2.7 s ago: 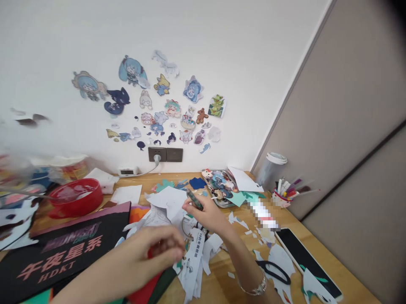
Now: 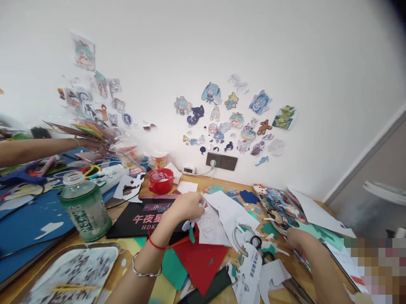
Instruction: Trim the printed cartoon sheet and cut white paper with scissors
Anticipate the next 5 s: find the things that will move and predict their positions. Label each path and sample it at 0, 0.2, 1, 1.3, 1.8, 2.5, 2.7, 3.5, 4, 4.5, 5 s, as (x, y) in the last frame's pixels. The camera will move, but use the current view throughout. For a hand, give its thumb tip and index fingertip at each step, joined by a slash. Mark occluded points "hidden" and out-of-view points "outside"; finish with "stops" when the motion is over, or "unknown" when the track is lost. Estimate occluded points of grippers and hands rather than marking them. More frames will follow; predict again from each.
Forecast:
white sheet with cartoon outlines: (211, 225) (214, 209) (244, 182) (254, 178) (256, 174) (254, 175) (253, 174) (256, 174) (254, 181) (261, 178) (258, 179)
bunch of white and green paper scraps: (190, 229) (194, 222) (230, 208) (232, 203) (228, 205) (231, 215) (232, 220) (231, 223) (230, 227) (237, 226) (240, 236)
left hand: (201, 208)/(200, 212) (203, 194)/(198, 201) (233, 190)/(233, 198) (232, 187)/(231, 197) (244, 197)/(235, 201) (245, 207)/(241, 212) (244, 213)/(237, 216) (231, 213)/(235, 221) (233, 219)/(235, 229) (244, 204)/(237, 223) (246, 208)/(244, 226)

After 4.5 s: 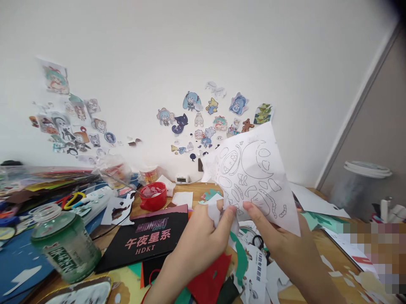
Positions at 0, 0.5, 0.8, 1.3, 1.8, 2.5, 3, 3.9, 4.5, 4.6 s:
white sheet with cartoon outlines: (250, 176) (247, 176) (248, 178) (239, 172) (238, 172) (230, 165) (238, 183) (193, 171) stops
bunch of white and green paper scraps: (230, 231) (231, 241) (232, 242) (232, 239) (227, 236) (227, 238) (240, 242) (198, 213) stops
left hand: (233, 206)/(229, 227) (234, 210)/(236, 229) (234, 209)/(242, 219) (233, 207)/(234, 223) (230, 211)/(232, 232) (226, 209)/(222, 223) (239, 218)/(230, 224) (194, 185)/(188, 201) stops
right hand: (248, 204)/(246, 196) (253, 199)/(248, 183) (253, 196)/(246, 181) (249, 203)/(239, 196) (248, 204)/(239, 202) (257, 197)/(254, 197) (245, 210)/(242, 206) (248, 220)/(250, 214) (246, 220)/(249, 223) unknown

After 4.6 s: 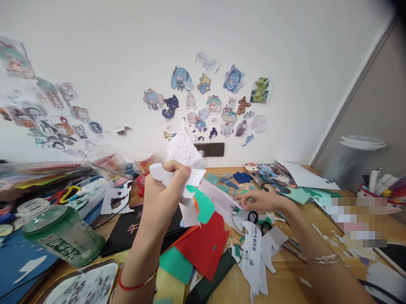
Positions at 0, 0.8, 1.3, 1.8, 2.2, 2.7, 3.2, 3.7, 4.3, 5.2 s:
white sheet with cartoon outlines: (185, 152) (186, 152) (185, 151) (205, 164) (223, 166) (225, 157) (227, 159) (224, 157) (236, 157) (245, 156)
bunch of white and green paper scraps: (195, 193) (195, 193) (196, 194) (208, 206) (214, 210) (221, 216) (213, 225) (211, 220) (193, 212) (182, 220)
white paper with a colored cartoon print: (225, 201) (224, 215) (224, 215) (239, 204) stops
left hand: (186, 168)/(182, 185) (186, 168)/(182, 184) (187, 168)/(182, 184) (207, 180)/(203, 192) (218, 190)/(216, 201) (225, 191)/(216, 203) (227, 208)/(220, 215) (222, 208)/(218, 214) (191, 187)/(197, 190) (184, 183)/(186, 188)

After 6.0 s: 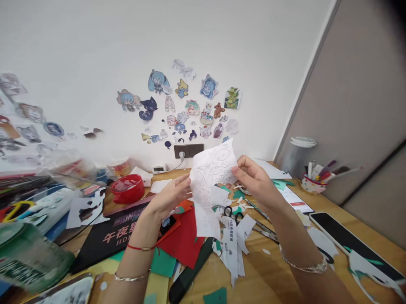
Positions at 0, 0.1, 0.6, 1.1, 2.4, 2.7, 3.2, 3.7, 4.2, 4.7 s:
white sheet with cartoon outlines: (211, 179) (214, 178) (193, 179) (185, 177) (183, 178) (184, 181) (178, 177) (174, 169) (173, 165) (154, 151)
slim green-grey craft pen: (260, 213) (260, 213) hidden hidden outside outside hidden hidden hidden hidden
black-handled scissors: (233, 215) (233, 215) (233, 215) (233, 215) (233, 215) (233, 215) (233, 215) (229, 212) (249, 171) (224, 192)
left hand: (193, 178)/(199, 173) (201, 182)/(208, 181) (186, 176)/(186, 174) (179, 173)/(179, 171) (173, 172)/(175, 169) (172, 174)/(175, 170) (168, 171)/(169, 166) (165, 165)/(166, 161) (163, 162)/(164, 158) (141, 156)/(142, 156)
right hand: (233, 167)/(239, 173) (240, 169)/(245, 175) (241, 207)/(235, 207) unknown

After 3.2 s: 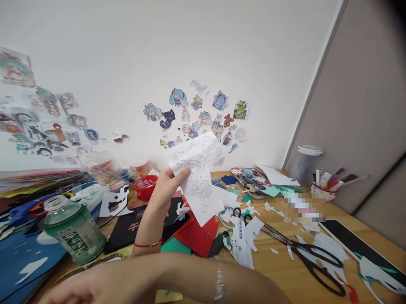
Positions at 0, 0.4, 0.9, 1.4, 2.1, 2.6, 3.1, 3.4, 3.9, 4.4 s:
white sheet with cartoon outlines: (198, 174) (193, 168) (193, 164) (180, 153) (173, 147) (162, 154) (168, 163) (181, 165) (194, 163) (202, 163)
black-handled scissors: (242, 215) (238, 212) (257, 175) (234, 189) (229, 184) (223, 191) (215, 199) (211, 203) stops
left hand: (191, 169)/(190, 166) (188, 164)/(187, 162) (187, 162)/(186, 159) (171, 156)/(170, 156) (170, 155)/(166, 155) (160, 157)/(159, 159) (167, 171)/(167, 171) (182, 174)/(176, 172) (182, 166)/(184, 164) (182, 157)/(186, 150)

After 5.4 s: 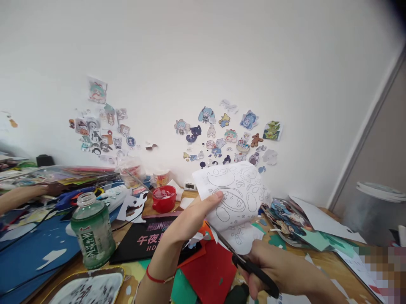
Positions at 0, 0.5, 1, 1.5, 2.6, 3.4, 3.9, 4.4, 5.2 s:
white sheet with cartoon outlines: (233, 199) (230, 198) (231, 198) (228, 192) (232, 178) (220, 173) (239, 178) (217, 171) (251, 190)
black-handled scissors: (240, 260) (240, 256) (239, 255) (244, 250) (256, 248) (255, 242) (271, 238) (263, 246) (266, 253)
left hand: (221, 190)/(229, 185) (221, 191)/(227, 182) (222, 189)/(230, 183) (219, 181)/(234, 180) (221, 185)/(237, 178) (232, 190)/(220, 165) (253, 206)/(249, 188) (234, 192)/(226, 171) (240, 215)/(240, 219)
right hand: (244, 294)/(259, 290) (240, 291)/(255, 285) (245, 298)/(251, 283) (248, 277)/(241, 271) (263, 287)/(246, 276) (264, 283)/(256, 272) (281, 273)/(258, 266) (283, 303)/(253, 290) outside/(270, 294)

